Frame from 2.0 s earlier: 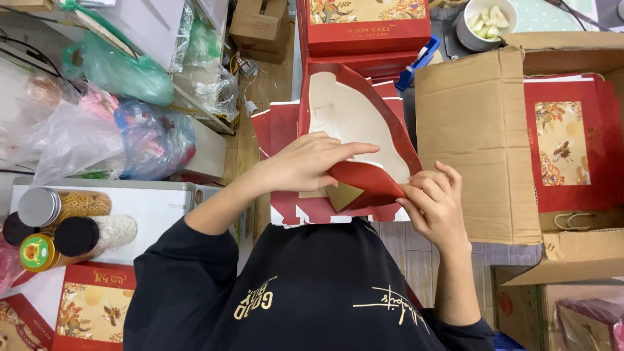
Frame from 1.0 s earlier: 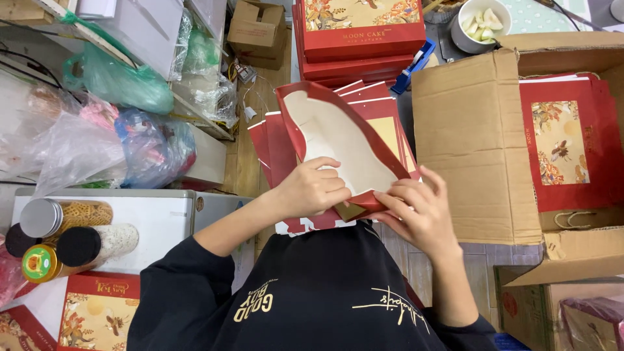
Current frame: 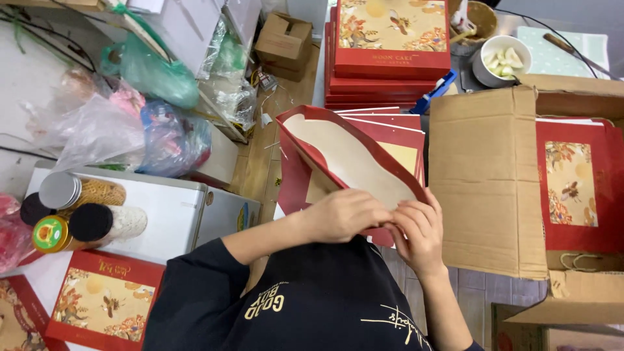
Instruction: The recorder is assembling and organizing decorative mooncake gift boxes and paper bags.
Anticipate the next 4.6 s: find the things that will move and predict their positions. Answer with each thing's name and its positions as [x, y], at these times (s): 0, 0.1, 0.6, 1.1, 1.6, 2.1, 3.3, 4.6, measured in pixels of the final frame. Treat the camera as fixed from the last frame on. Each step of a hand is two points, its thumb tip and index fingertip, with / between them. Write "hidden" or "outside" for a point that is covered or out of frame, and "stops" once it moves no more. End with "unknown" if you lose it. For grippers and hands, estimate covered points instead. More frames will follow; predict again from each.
red mooncake paper bag: [351, 171] [350, 176] [369, 176] [389, 160] [374, 170] [367, 178] [365, 189] [361, 195]
left hand: [376, 225]/[386, 217] [361, 206]/[360, 196] [342, 186]/[320, 179] [342, 173]/[332, 154] [319, 132]/[320, 125] [307, 150]/[313, 141] [315, 151]/[309, 148] [283, 124]/[290, 131]
right hand: [384, 223]/[389, 214] [390, 218]/[393, 215] [425, 203]/[428, 205] [412, 177]/[420, 172] [420, 181]/[434, 166] [433, 164]/[436, 158] [429, 182]/[431, 174] [448, 211]/[420, 187]

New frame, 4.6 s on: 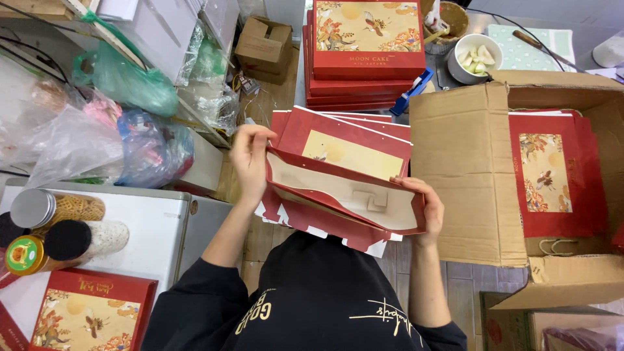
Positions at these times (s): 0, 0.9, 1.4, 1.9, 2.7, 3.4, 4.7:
red mooncake paper bag: [343, 197] [302, 171] [301, 169] [305, 169] [336, 179] [344, 177] [361, 137]
left hand: [261, 130]/[269, 137] [377, 198]/[378, 182] [370, 187]/[364, 186] [348, 184]/[344, 179] [333, 183]/[337, 171] [323, 172]/[321, 158] [291, 167]/[300, 125]
right hand: [428, 207]/[401, 184] [385, 190]/[385, 181] [394, 182]/[386, 181] [388, 184]/[391, 173] [354, 178]/[355, 172] [365, 164]/[365, 166] [414, 178]/[447, 137]

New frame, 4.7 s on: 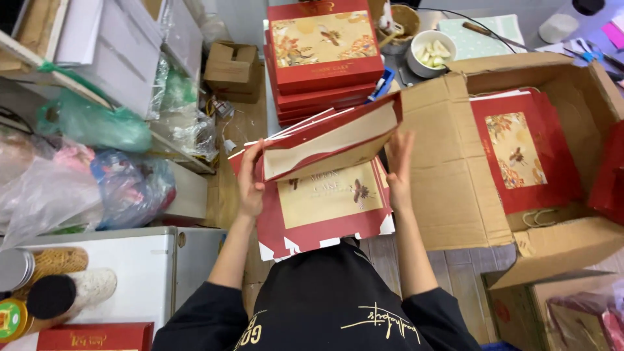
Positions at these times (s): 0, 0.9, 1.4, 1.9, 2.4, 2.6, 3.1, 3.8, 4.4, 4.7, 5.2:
red mooncake paper bag: [330, 144] [331, 181] [331, 192] [323, 203] [197, 125] [170, 139] [256, 178] [319, 178] [320, 185] [316, 171] [316, 166]
left hand: [265, 185]/[269, 141] [268, 165]/[262, 157] [277, 162]/[264, 155] [297, 176]/[280, 177] [140, 180]/[138, 188] [122, 200]/[128, 203] [195, 196]/[195, 176] [225, 136]/[234, 127] [216, 152]/[243, 163] [249, 217]/[226, 155] [254, 198]/[242, 173]
right hand: [388, 175]/[414, 130] [391, 188]/[406, 145] [404, 182]/[396, 168] [377, 178]/[382, 176] [373, 199]/[392, 194] [385, 196]/[389, 201] [464, 159]/[488, 143] [387, 156]/[386, 125] [399, 174]/[373, 148] [386, 160]/[383, 129] [407, 179]/[401, 173]

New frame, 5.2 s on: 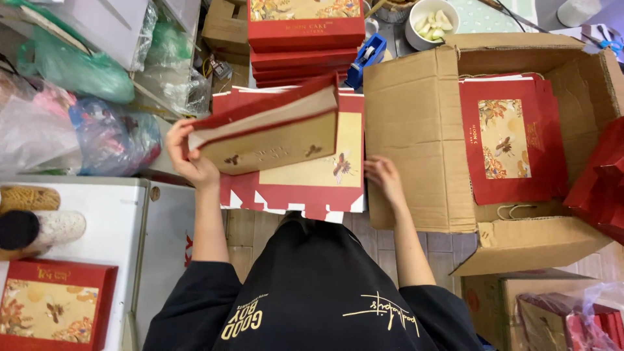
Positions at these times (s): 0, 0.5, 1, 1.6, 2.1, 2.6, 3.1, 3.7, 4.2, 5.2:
red mooncake paper bag: [268, 129] [265, 121] [270, 122] [272, 119] [251, 128] [253, 135] [289, 134] [315, 155] [307, 162] [317, 166]
stack of flat red paper bag sheets: [293, 156] [293, 156] [293, 156] [298, 152] [290, 151] [295, 138] stops
thin cord bag handle: hidden hidden hidden hidden hidden hidden hidden hidden [382, 89] [365, 123]
left hand: [192, 152]/[188, 126] [203, 153]/[198, 137] [214, 160]/[184, 132] [215, 163]/[184, 131] [186, 179]/[157, 154] [186, 176]/[170, 155] [237, 137]/[228, 125] [343, 146]/[330, 127] [327, 136]/[313, 119] [291, 155]/[271, 120]
right hand: [381, 161]/[377, 154] [341, 198]/[344, 176] [341, 217]/[344, 195] [344, 196]/[347, 192] [363, 154]/[363, 156] [359, 139]/[365, 125] [463, 148]/[463, 145] [461, 86]/[462, 78] [438, 73]/[442, 72] [388, 123]/[380, 119]

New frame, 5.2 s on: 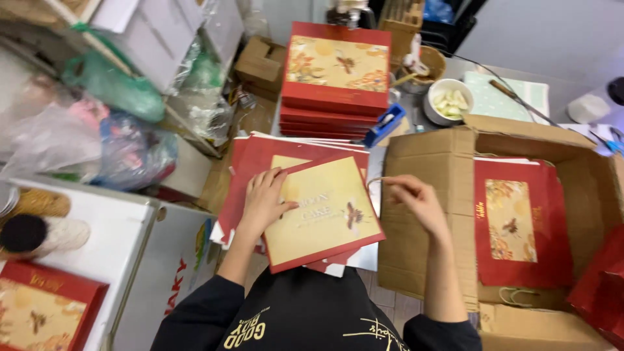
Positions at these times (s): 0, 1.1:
red mooncake paper bag: [320, 213] [308, 227]
left hand: [296, 204]/[282, 168] [298, 83]/[299, 85]
right hand: [396, 189]/[388, 183] [402, 103]/[391, 104]

